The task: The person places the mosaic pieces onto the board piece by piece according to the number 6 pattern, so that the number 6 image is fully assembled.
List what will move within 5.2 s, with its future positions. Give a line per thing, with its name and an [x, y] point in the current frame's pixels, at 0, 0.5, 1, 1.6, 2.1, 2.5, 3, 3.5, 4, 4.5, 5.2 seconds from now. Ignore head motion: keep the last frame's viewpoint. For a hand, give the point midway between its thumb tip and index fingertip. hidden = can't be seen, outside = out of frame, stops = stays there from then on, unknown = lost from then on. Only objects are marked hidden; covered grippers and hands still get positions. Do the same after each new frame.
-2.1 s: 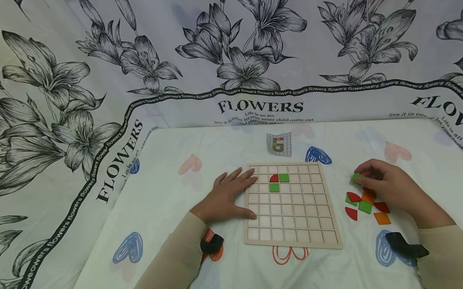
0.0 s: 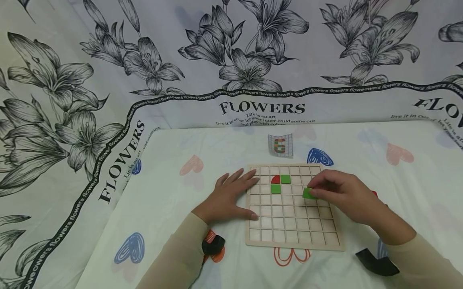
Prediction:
green square mosaic tile: [309, 193] [288, 190] [277, 191] [276, 199] stops
right hand: [306, 192] [285, 189] [274, 190] [274, 197] [274, 196] [271, 194] [277, 175] [287, 165] [305, 159] [328, 163] [355, 170]

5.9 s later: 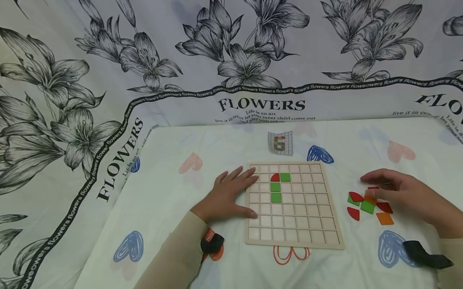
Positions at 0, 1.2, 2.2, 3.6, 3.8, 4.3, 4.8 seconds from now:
orange square mosaic tile: [370, 198] [373, 194] [368, 186] [345, 193] [342, 195] [332, 201] [317, 202]
right hand: [359, 185] [364, 194] [362, 182] [344, 191] [341, 193] [328, 199] [315, 202]

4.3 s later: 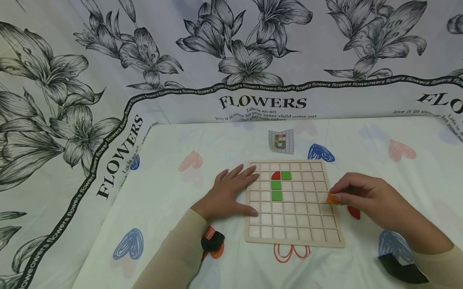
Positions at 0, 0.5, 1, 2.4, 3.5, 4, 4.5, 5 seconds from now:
orange square mosaic tile: [333, 199] [319, 201] [299, 198] [278, 206] stops
right hand: [330, 198] [316, 201] [294, 198] [274, 204] [271, 200] [277, 183] [287, 173] [304, 160]

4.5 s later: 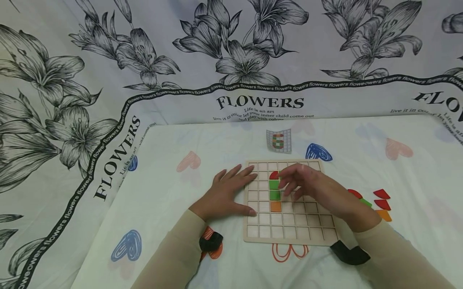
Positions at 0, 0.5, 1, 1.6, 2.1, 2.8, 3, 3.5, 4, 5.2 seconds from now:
red quarter-circle mosaic tile: [355, 193] [355, 193] [355, 193] [355, 193] [355, 193] [355, 193] [355, 193] [353, 193] [357, 189] [355, 179]
right hand: [284, 173] [301, 160] [320, 155] [342, 161] [351, 168] [347, 185] [346, 188] [346, 194] [348, 191] [351, 180]

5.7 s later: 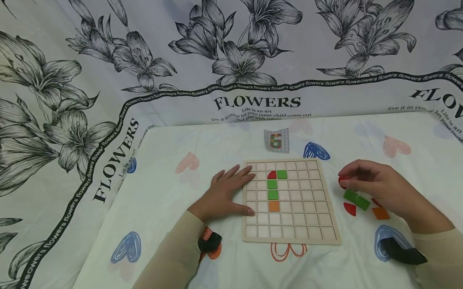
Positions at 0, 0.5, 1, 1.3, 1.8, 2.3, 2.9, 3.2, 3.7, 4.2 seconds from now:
red quarter-circle mosaic tile: [344, 181] [325, 189] [309, 198] [297, 204] [280, 204] [272, 213] [274, 217] stops
right hand: [339, 180] [321, 189] [306, 199] [294, 204] [277, 202] [268, 211] [270, 217] [270, 215] [270, 212] [268, 212]

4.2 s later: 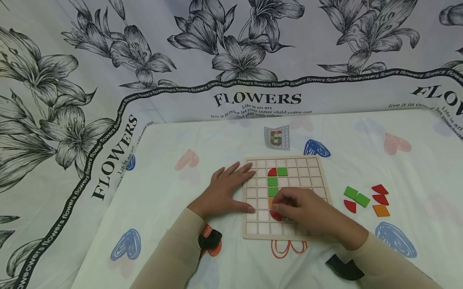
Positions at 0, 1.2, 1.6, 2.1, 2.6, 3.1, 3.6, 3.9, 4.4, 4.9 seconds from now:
green square mosaic tile: [351, 193] [351, 193] [351, 193] [351, 193] [351, 193] [351, 193] [353, 193] [354, 191] [355, 188] [354, 181]
right hand: [269, 209] [299, 166] [325, 153] [346, 150] [350, 163] [344, 179] [345, 191] [346, 191] [346, 187] [348, 181]

